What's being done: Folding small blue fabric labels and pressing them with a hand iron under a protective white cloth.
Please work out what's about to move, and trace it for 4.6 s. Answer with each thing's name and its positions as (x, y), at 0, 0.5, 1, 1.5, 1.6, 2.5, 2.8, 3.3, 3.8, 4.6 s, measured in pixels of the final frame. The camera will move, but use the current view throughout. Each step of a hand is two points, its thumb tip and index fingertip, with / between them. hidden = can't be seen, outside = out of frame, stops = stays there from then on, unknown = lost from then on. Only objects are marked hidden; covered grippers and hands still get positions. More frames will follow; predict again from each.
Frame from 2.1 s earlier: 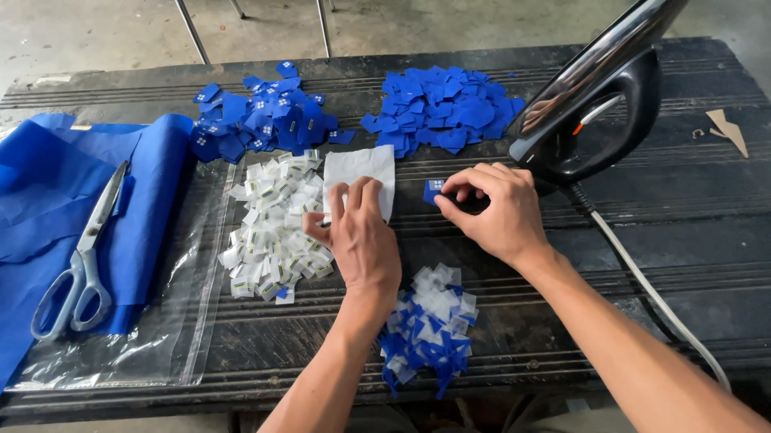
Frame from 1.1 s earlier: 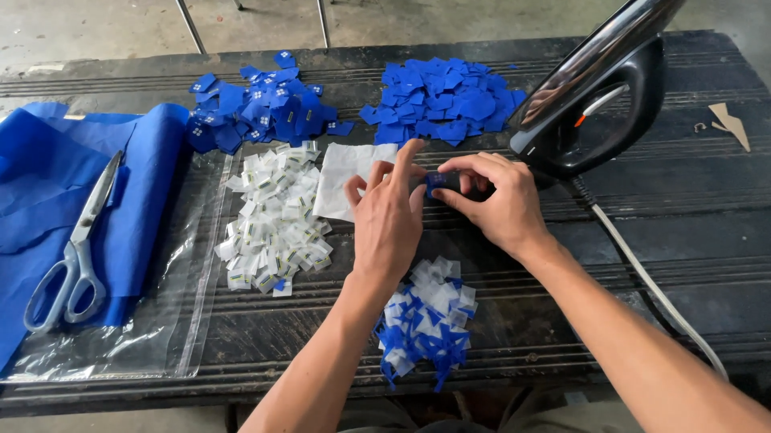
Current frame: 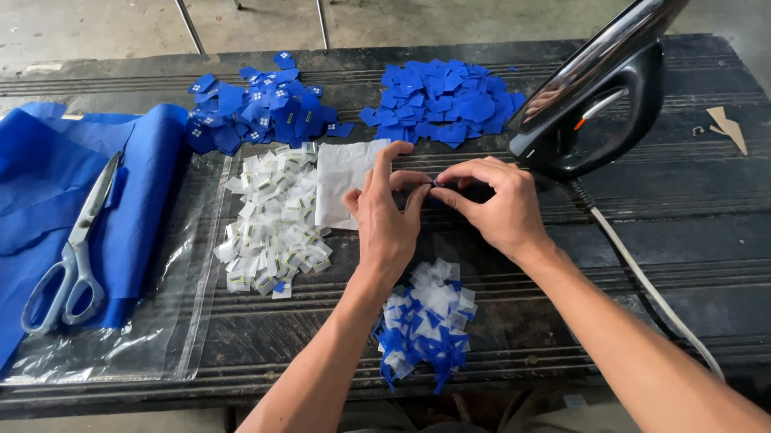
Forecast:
small blue fabric label: (434, 186) (434, 186) (435, 190) (435, 189) (434, 188) (423, 186) (424, 185) (424, 188) (352, 139) hidden
clear backing film scrap: hidden hidden (437, 181) (446, 177) (454, 179) (442, 257) (440, 258) (439, 257) hidden hidden
left hand: (426, 189)/(411, 148) (426, 190)/(411, 149) (424, 189)/(411, 150) (424, 187)/(411, 155) (424, 186)/(419, 166) (413, 180)/(420, 169) (411, 177)/(420, 166) (417, 176)/(395, 150) (358, 144)/(354, 137) (316, 103)/(318, 90)
right hand: (435, 192)/(438, 181) (434, 189)/(436, 186) (439, 181)/(439, 180) (448, 172)/(449, 170) (453, 173)/(454, 174) (447, 257)/(448, 253) (441, 258)/(444, 246) (426, 179)/(430, 146) (429, 162)/(424, 161) (433, 165)/(425, 162)

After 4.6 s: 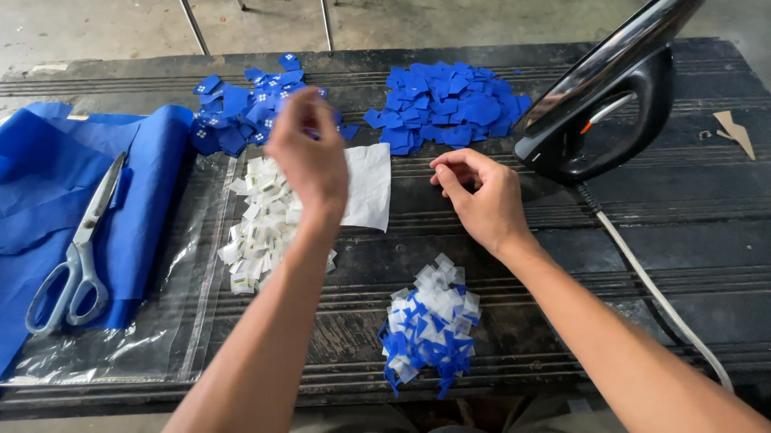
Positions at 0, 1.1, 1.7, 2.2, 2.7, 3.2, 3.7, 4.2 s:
small blue fabric label: hidden hidden (456, 157) (453, 157) (440, 175) (439, 186) (445, 193) (439, 195)
left hand: (322, 105)/(323, 92) (416, 177)/(423, 170) (440, 191)/(453, 173) (434, 171)/(438, 144) (434, 175)/(437, 146) (434, 199)/(432, 192) (437, 197)/(434, 192) (390, 188)/(395, 165)
right hand: (439, 168)/(431, 165) (445, 168)/(441, 149) (477, 157)/(467, 149) (456, 162)/(445, 141) (440, 176)/(440, 153) (444, 191)/(442, 176) (438, 205)/(443, 183) (437, 200)/(443, 183)

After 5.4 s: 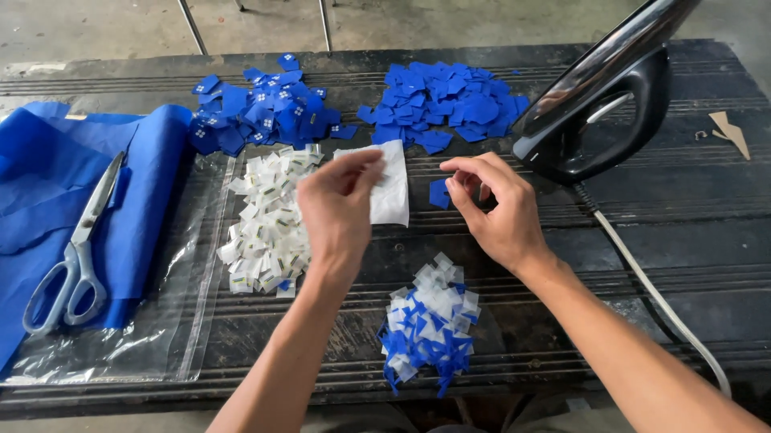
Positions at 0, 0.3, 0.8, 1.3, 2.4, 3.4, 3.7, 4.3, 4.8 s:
translucent logo transfer sticker: (381, 176) (429, 193) (442, 186) (455, 171) (447, 173) (438, 188) stops
left hand: (385, 168)/(382, 152) (435, 184)/(424, 166) (449, 196)/(439, 161) (299, 173)/(307, 163) (446, 180)/(442, 162) (433, 201)/(433, 199) stops
right hand: (447, 180)/(441, 166) (436, 190)/(434, 169) (441, 185)/(447, 175) (458, 175)/(458, 169) (448, 185)/(452, 170) (441, 187)/(439, 182) (443, 185)/(442, 177) stops

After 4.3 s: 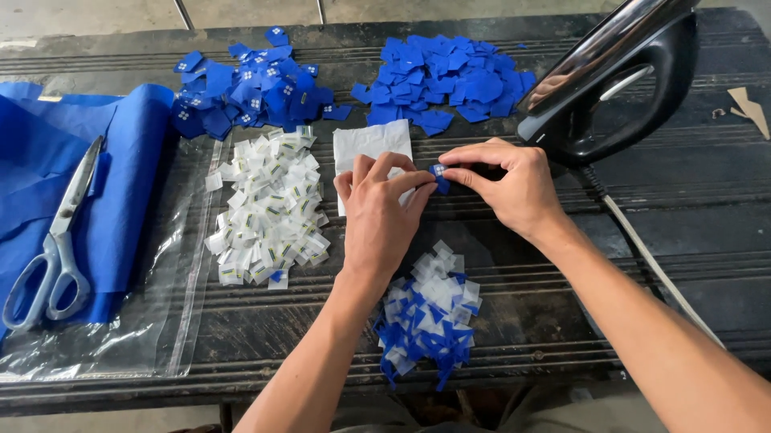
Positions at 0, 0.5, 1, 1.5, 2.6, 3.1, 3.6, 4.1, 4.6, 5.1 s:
white pressing cloth: (372, 160) (372, 160) (372, 160) (372, 160) (385, 173) (383, 174) (428, 136) (453, 182) stops
left hand: (431, 185)/(432, 181) (433, 185)/(431, 181) (432, 185)/(431, 181) (432, 185)/(431, 181) (381, 181)/(372, 144) (367, 173)/(344, 131) (402, 135)/(350, 83) (419, 158)/(409, 151) (417, 161)/(409, 161) (413, 165)/(393, 144)
right hand: (442, 170)/(440, 160) (443, 168)/(441, 159) (441, 171)/(439, 160) (440, 171)/(439, 158) (442, 176)/(450, 152) (447, 165)/(453, 148) (486, 138)/(498, 186) (468, 143)/(481, 165) (467, 149)/(478, 143) (467, 151)/(474, 134)

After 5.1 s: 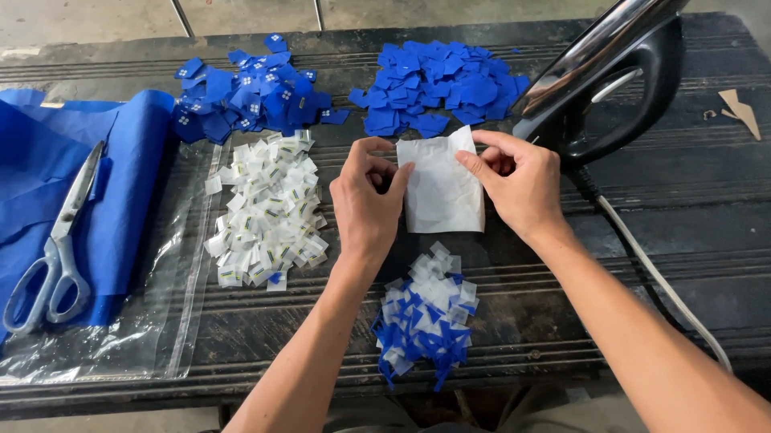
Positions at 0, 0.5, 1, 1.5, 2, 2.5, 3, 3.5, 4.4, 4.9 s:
black and chrome hand iron: (606, 72) (606, 72) (606, 72) (606, 72) (606, 72) (606, 72) (606, 72) (606, 72) (612, 67) (558, 68)
left hand: (409, 168)/(390, 148) (406, 168)/(391, 152) (405, 166)/(387, 151) (417, 168)/(407, 148) (437, 188)/(421, 161) (433, 191)/(420, 161) (430, 193)/(421, 162) (429, 196)/(419, 161) (433, 196)/(420, 161) (438, 197)/(419, 162)
right hand: (462, 154)/(469, 138) (464, 155)/(468, 139) (461, 153)/(470, 145) (465, 148)/(471, 138) (451, 169)/(454, 154) (450, 171)/(454, 156) (453, 168)/(455, 153) (454, 171)/(456, 154) (605, 84)/(644, 100) (576, 30)/(615, 48)

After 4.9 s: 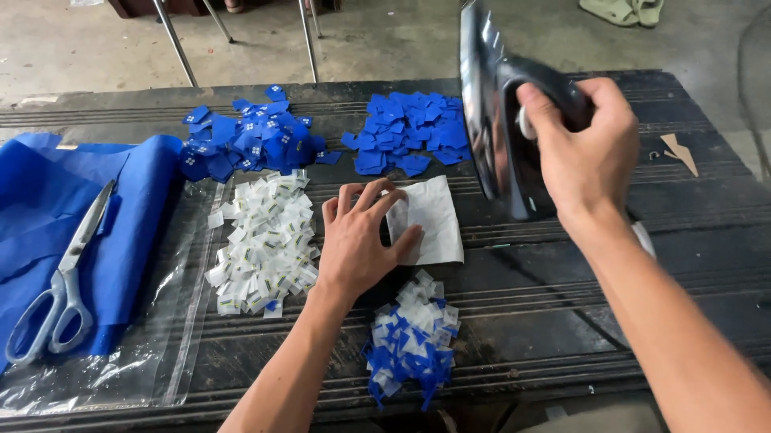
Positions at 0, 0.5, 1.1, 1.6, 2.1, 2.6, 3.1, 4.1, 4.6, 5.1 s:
white pressing cloth: (423, 221) (424, 221) (424, 221) (423, 222) (424, 222) (424, 221) (421, 220) (420, 214) (416, 209) (409, 200)
black and chrome hand iron: (516, 120) (526, 202) (519, 201) (518, 197) (527, 193) (542, 107) (559, 121) stops
left hand: (420, 228)/(403, 198) (420, 229)/(402, 195) (413, 231)/(401, 195) (414, 232)/(400, 195) (419, 230)/(402, 195) (418, 230)/(401, 196) (416, 228)/(402, 199) (432, 251)/(415, 226) (419, 236)/(413, 230) (395, 210)/(400, 211)
right hand: (525, 93)/(557, 106) (476, 171)/(530, 176) (479, 188)/(517, 180) (479, 192)/(515, 178) (476, 172)/(520, 170) (596, 68)/(586, 98) (614, 110)/(593, 138) (471, 197)/(480, 194) (462, 206)/(467, 203) (436, 220)/(435, 208)

